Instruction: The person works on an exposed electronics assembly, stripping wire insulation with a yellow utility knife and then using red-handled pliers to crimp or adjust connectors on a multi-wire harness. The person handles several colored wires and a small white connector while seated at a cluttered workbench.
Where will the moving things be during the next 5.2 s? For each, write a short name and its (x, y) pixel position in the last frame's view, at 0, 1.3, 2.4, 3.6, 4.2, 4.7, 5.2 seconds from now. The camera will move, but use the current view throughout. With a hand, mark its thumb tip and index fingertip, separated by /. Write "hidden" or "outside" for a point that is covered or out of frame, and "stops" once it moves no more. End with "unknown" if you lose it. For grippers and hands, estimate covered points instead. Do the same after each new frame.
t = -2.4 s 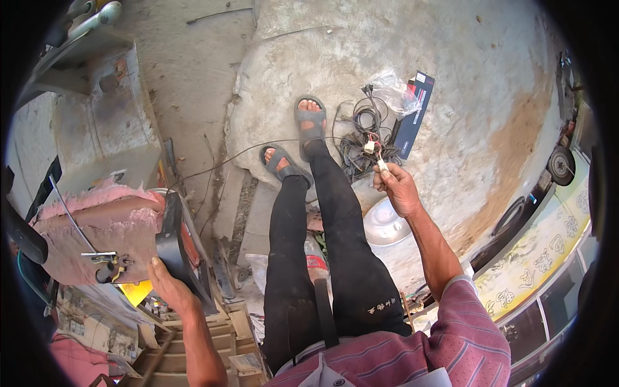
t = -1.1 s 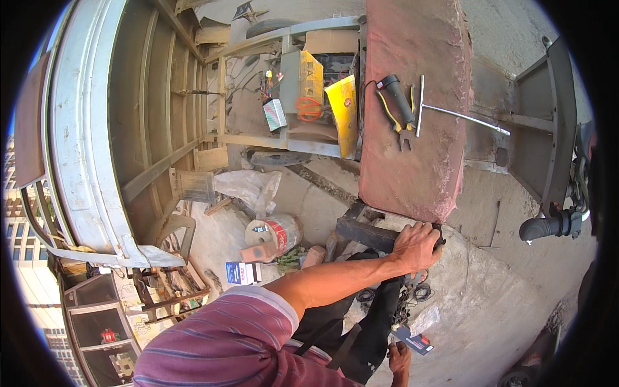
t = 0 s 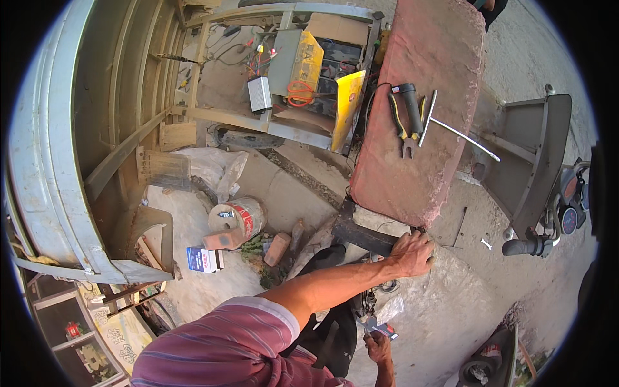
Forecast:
black wiring harness with white connectors: (368, 310) (366, 291) (364, 293) (367, 297) (369, 295) (363, 304) (358, 291)
left hand: (432, 259)/(427, 250) (376, 287)/(373, 288) (374, 292)/(372, 293) (382, 295)/(382, 294) (375, 294)/(373, 293) (377, 263)/(376, 262) (355, 274)/(354, 271)
right hand: (366, 337)/(368, 341) (369, 297)/(366, 295) (369, 302)/(367, 302) (378, 303)/(374, 305) (364, 325)/(359, 327) (344, 342)/(342, 343) (417, 300)/(417, 296)

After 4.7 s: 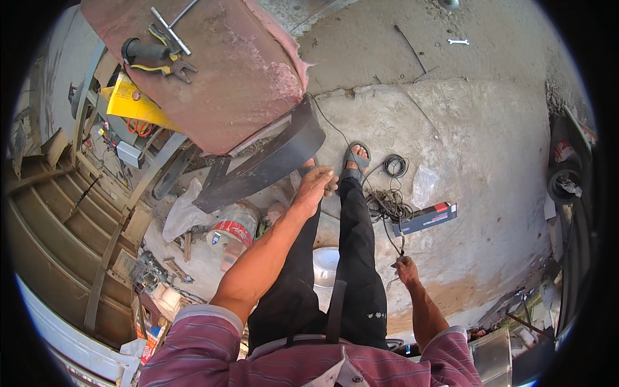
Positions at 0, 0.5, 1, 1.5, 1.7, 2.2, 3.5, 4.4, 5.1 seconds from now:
black wiring harness with white connectors: (388, 207) (364, 200) stops
silver motor controller with black ends: (129, 155) (129, 155) (129, 155) (129, 155) (129, 155) (129, 155) (124, 152) (114, 152) (120, 132)
yellow and brown cardboard flap: (138, 104) (138, 104) (138, 104) (138, 104) (138, 104) (129, 94) (140, 87) stops
left hand: (330, 173)/(332, 171) (316, 205)/(316, 201) (268, 202)/(272, 200) (237, 189)/(240, 186) (214, 178)/(219, 174) (152, 126)/(154, 122) (131, 143)/(121, 150) (118, 148)/(115, 156) (129, 124)/(117, 137)
right hand: (395, 263)/(396, 264) (413, 176)/(412, 169) (192, 110)/(193, 108) (117, 20)/(122, 15) outside unknown

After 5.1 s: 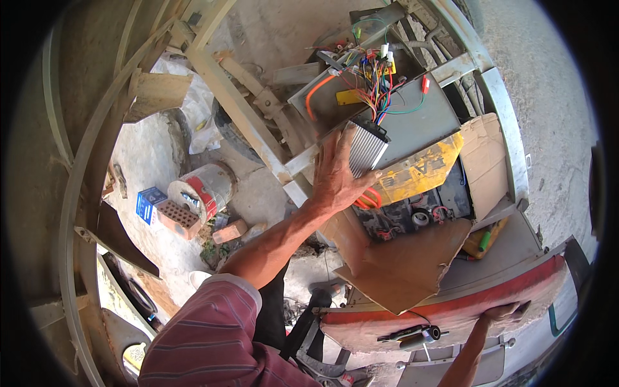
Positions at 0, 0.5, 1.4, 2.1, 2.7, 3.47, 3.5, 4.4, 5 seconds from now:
silver motor controller with black ends: (362, 150) (350, 162) stops
small yellow plastic cover: (349, 97) (349, 97) hidden (328, 109) (301, 122) (401, 195) (397, 193) (286, 74) (286, 62)
left hand: (369, 172)/(351, 127) (340, 141)/(332, 126) (328, 108)/(329, 96) (323, 114)/(325, 110) (289, 118)/(295, 109) (413, 209)/(410, 206) (409, 207)/(408, 204) (303, 77)/(300, 75) (319, 71)/(321, 64)

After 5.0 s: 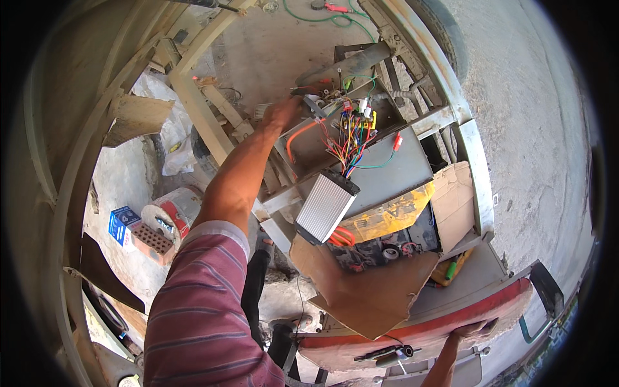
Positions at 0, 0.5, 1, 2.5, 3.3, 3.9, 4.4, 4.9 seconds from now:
dusty gray finned motor controller: (280, 109) (270, 109) (253, 144) (251, 185) (247, 166) (252, 168) (253, 168) (247, 174)
small yellow plastic cover: (270, 99) (272, 89) (250, 117) (252, 163) (251, 164) (258, 166) (259, 165) (249, 138)
left hand: (300, 107)/(302, 100) (283, 98)/(273, 86) (261, 134)/(254, 115) (261, 178)/(253, 160) (258, 169)/(247, 156) (262, 172)/(253, 159) (265, 174)/(255, 156) (269, 145)/(257, 132)

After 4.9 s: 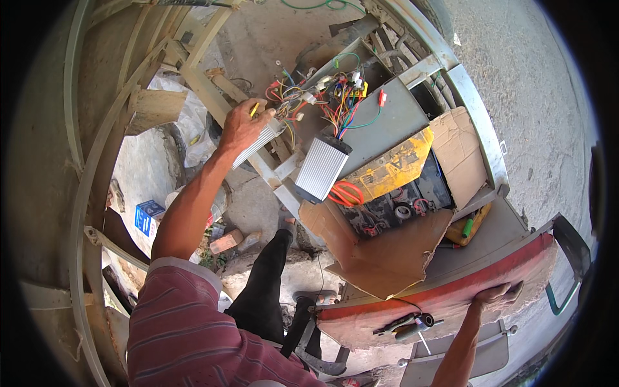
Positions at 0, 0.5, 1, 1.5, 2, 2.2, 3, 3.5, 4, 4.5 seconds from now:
small yellow plastic cover: (254, 109) (274, 92) (265, 92) (267, 88) (264, 93) (258, 91) (266, 94) (262, 89) (275, 103) (256, 99)
left hand: (272, 113)/(262, 105) (291, 97)/(290, 95) (279, 88)/(279, 91) (279, 90)/(279, 92) (275, 92)/(273, 91) (271, 90)/(270, 90) (279, 94)/(274, 93) (278, 92)/(274, 91) (278, 107)/(279, 100) (264, 98)/(262, 93)

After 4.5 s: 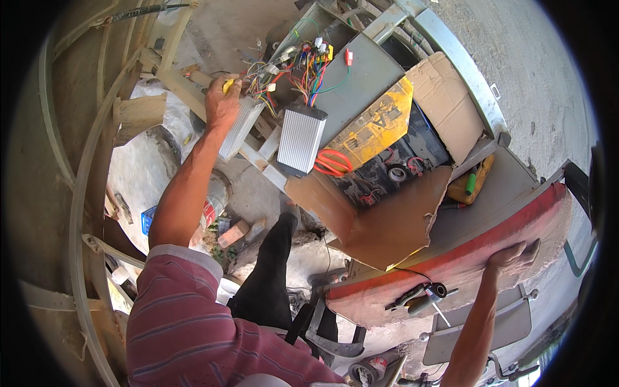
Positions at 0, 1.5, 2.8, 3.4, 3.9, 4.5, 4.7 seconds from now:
small yellow plastic cover: (228, 85) (310, 334) (313, 333) (317, 328) (320, 326) (322, 322) (324, 320)
left hand: (236, 82)/(234, 78) (317, 333)/(320, 328) (317, 325)/(316, 323) (321, 323)/(316, 322) (321, 322)/(316, 321) (326, 320)/(318, 319) (327, 319)/(319, 318)
right hand: (525, 240)/(539, 240) (525, 225)/(545, 226) (537, 212)/(549, 218) (540, 209)/(547, 215) (541, 210)/(548, 213) (541, 195)/(553, 203) (539, 188)/(554, 186)

